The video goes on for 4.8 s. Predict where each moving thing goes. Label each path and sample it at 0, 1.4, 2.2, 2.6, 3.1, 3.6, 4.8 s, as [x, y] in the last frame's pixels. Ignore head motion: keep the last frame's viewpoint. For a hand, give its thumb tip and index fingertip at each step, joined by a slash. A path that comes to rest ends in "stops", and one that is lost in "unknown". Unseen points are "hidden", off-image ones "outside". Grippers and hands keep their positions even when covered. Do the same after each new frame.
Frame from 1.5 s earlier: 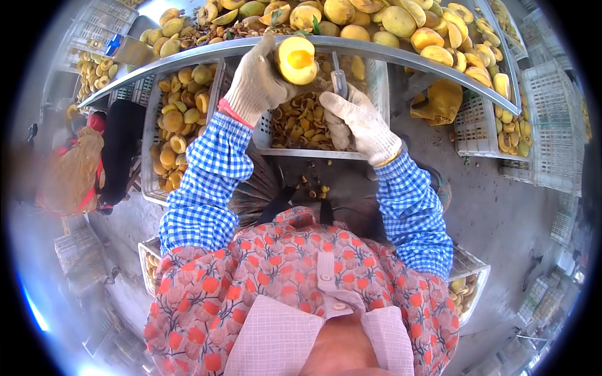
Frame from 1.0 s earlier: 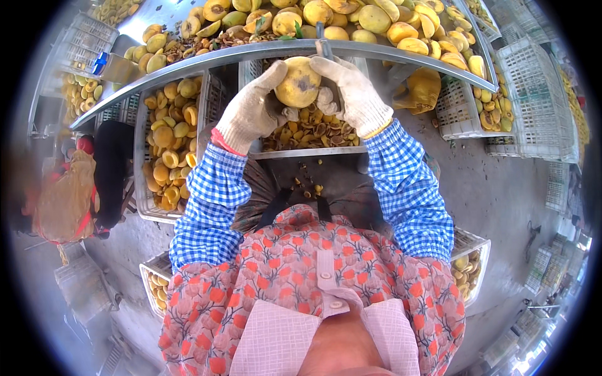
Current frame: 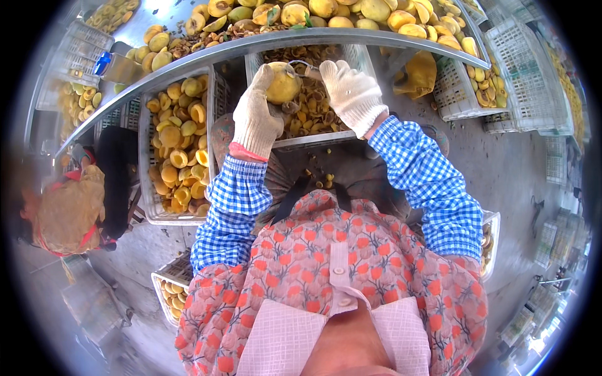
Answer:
metal loop pitting knife: [309, 70] [302, 85] [360, 106] [355, 92] [381, 88] [373, 88] [307, 108]
blemished yellow peach half: [280, 83] [265, 90] [187, 200] hidden hidden hidden [272, 105]
left hand: [259, 67]/[276, 69] [240, 85]/[264, 77] [179, 188]/[181, 191] [195, 154]/[179, 146] [170, 197]/[168, 199] [215, 188]/[202, 191] [265, 107]/[260, 81]
right hand: [332, 80]/[331, 73] [315, 98]/[322, 88] [350, 114]/[355, 113] [355, 101]/[366, 96] [372, 97]/[374, 99] [364, 100]/[366, 99] [312, 123]/[317, 105]

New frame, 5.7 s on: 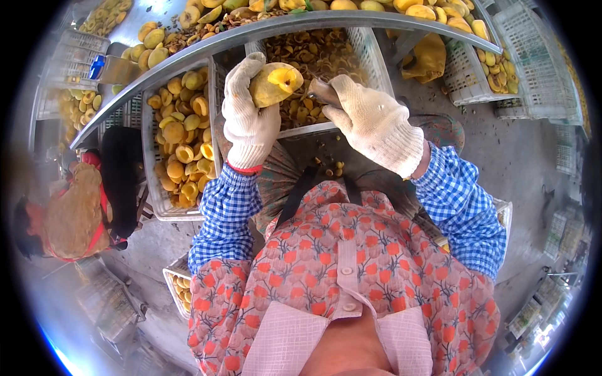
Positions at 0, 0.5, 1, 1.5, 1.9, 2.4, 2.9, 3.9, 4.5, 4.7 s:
metal loop pitting knife: [322, 91] [314, 83] [344, 77] [379, 72] outside outside outside [336, 70] [333, 63] [330, 63]
blemished yellow peach half: [276, 84] [279, 86] [254, 91] hidden hidden hidden hidden hidden hidden hidden
yellow peach half with small pit: hidden hidden hidden hidden hidden outside [330, 52] [300, 47] [303, 47] [309, 48]
left hand: [272, 82]/[257, 62] [265, 91]/[263, 64] [252, 92]/[237, 71] [204, 189]/[189, 190] [214, 93]/[209, 85] [271, 7]/outside [309, 52]/[310, 39] [260, 38]/[299, 29] [268, 28]/[295, 28] [285, 25]/[302, 21]
right hand: [328, 109]/[336, 93] [342, 92]/[346, 82] [347, 92]/[356, 78] [372, 82]/[379, 65] outside outside [335, 39]/[326, 53] [328, 88]/[338, 95] [325, 81]/[337, 76] [323, 88]/[334, 75]

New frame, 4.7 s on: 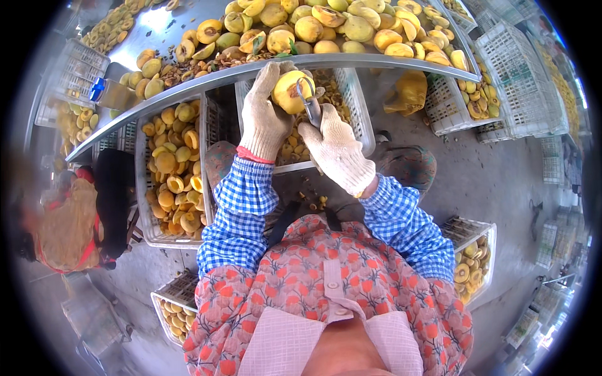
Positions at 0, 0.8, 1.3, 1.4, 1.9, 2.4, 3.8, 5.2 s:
metal loop pitting knife: [311, 106] [306, 115] [303, 119] [301, 121] [299, 125] [320, 137] [340, 117] [335, 118]
yellow peach half with small pit: [293, 92] [305, 87] [302, 96] [297, 99] [299, 96] hidden hidden hidden
broken yellow peach half: [252, 41] [252, 41] [252, 41] [252, 41] [252, 41] [252, 41] [305, 111] [303, 100]
left hand: [271, 70]/[287, 65] [285, 52]/[307, 66] [297, 54]/[314, 76] [299, 58]/[310, 78] [288, 50]/[318, 70] [188, 109]/[165, 106] [299, 102]/[300, 93] [301, 96]/[295, 86]
right hand: [304, 130]/[315, 117] [293, 139]/[303, 131] [291, 143]/[297, 153] [291, 145]/[300, 155] [290, 149]/[296, 155] [324, 144]/[330, 140] [342, 127]/[347, 117] [349, 127]/[340, 118]

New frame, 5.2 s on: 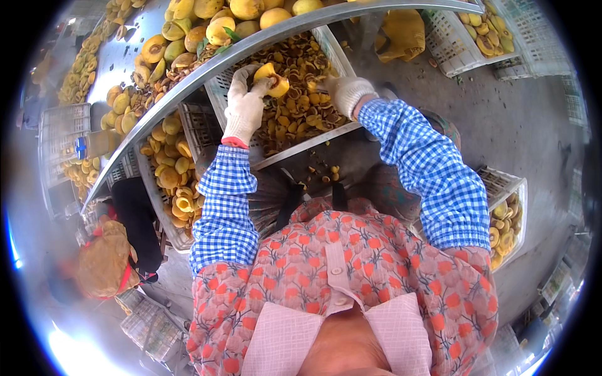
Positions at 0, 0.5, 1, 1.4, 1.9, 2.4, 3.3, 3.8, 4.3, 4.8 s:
metal loop pitting knife: [320, 86] [304, 81] [306, 73] [288, 91] [282, 96] [273, 118] [303, 97] [290, 88] [308, 65] [253, 83]
broken yellow peach half: [272, 81] [259, 83] [258, 92] [258, 79] [261, 76] [264, 95] [230, 103] hidden hidden hidden
golden peach half: [221, 31] [221, 31] [221, 31] [221, 31] [221, 31] [221, 31] [221, 31] [221, 31] [181, 38] [226, 72]
left hand: [266, 79]/[259, 69] [246, 82]/[254, 73] [246, 89]/[255, 80] [248, 80]/[244, 67] [252, 78]/[249, 60] [231, 59]/[259, 60] [207, 91]/[232, 80] [174, 79]/[154, 78] [158, 36]/[191, 22] [182, 66]/[213, 48]
right hand: [337, 92]/[326, 83] [312, 91]/[313, 79] [325, 76]/[324, 71] [285, 112]/[295, 113] [280, 117]/[293, 109] [268, 142]/[283, 146] [303, 118]/[311, 120] [290, 114]/[299, 113] [295, 86]/[301, 85] [249, 111]/[265, 99]

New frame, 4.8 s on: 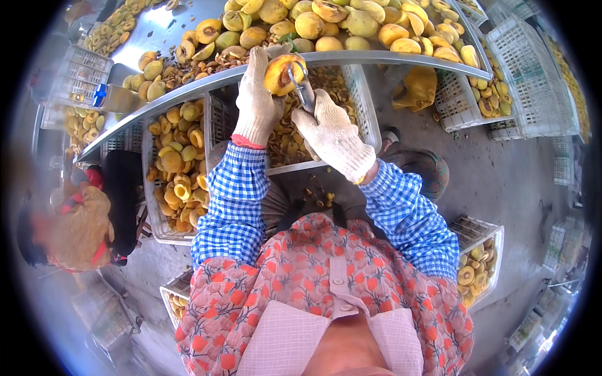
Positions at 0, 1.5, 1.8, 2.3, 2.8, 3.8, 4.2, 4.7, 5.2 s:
metal loop pitting knife: [305, 91] [301, 120] [324, 129] [331, 105] [333, 82] [344, 103] [322, 108] [316, 109] [332, 107]
golden peach half: [284, 74] [300, 87] hidden hidden hidden hidden hidden hidden hidden
orange-yellow peach half: [253, 38] [253, 38] [253, 38] [253, 38] [253, 38] [291, 63] [284, 84] [302, 94] [316, 88]
left hand: [249, 53]/[274, 50] [283, 59]/[307, 75] [180, 107]/[181, 104] [258, 39]/[238, 23] [262, 43]/[245, 17] [290, 73]/[274, 28] [255, 78]/[287, 70] [287, 76]/[298, 76] [290, 84]/[288, 60]
right hand: [296, 113]/[308, 109] [304, 141]/[306, 146] [323, 145]/[331, 151] [326, 125]/[334, 129] [326, 103]/[329, 104] [347, 119]/[353, 116] [316, 134]/[325, 135] [314, 132]/[326, 121] [316, 127]/[328, 134]

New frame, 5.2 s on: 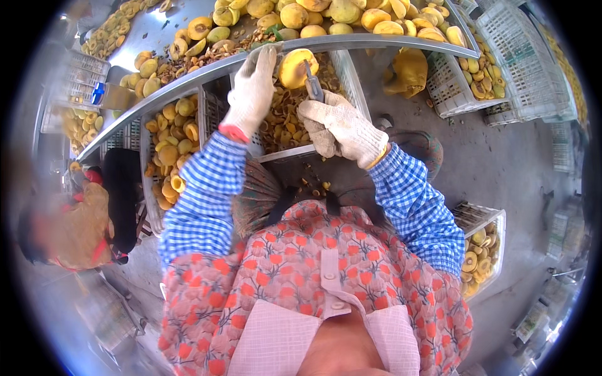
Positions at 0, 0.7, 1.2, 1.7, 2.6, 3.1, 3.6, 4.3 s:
metal loop pitting knife: [313, 85] [298, 103] [300, 106] [299, 94] [312, 75] [292, 52] [345, 69] [319, 62]
orange-yellow peach half: [297, 69] [292, 86] [266, 87] hidden hidden hidden hidden hidden
speckled yellow peach half: hidden hidden hidden hidden [235, 37] [245, 23] [166, 136] hidden
left hand: [274, 68]/[273, 47] [276, 44]/[291, 63] [251, 78]/[249, 71] [211, 47]/[197, 49] [238, 40]/[225, 30] [227, 21]/[251, 15] [165, 133]/[160, 124] [192, 51]/[195, 36]
right hand: [299, 105]/[311, 111] [293, 124]/[304, 132] [300, 122]/[306, 131] [294, 114]/[304, 117] [306, 94]/[316, 96] [283, 72]/[291, 75] [331, 84]/[337, 88] [309, 77]/[316, 80]

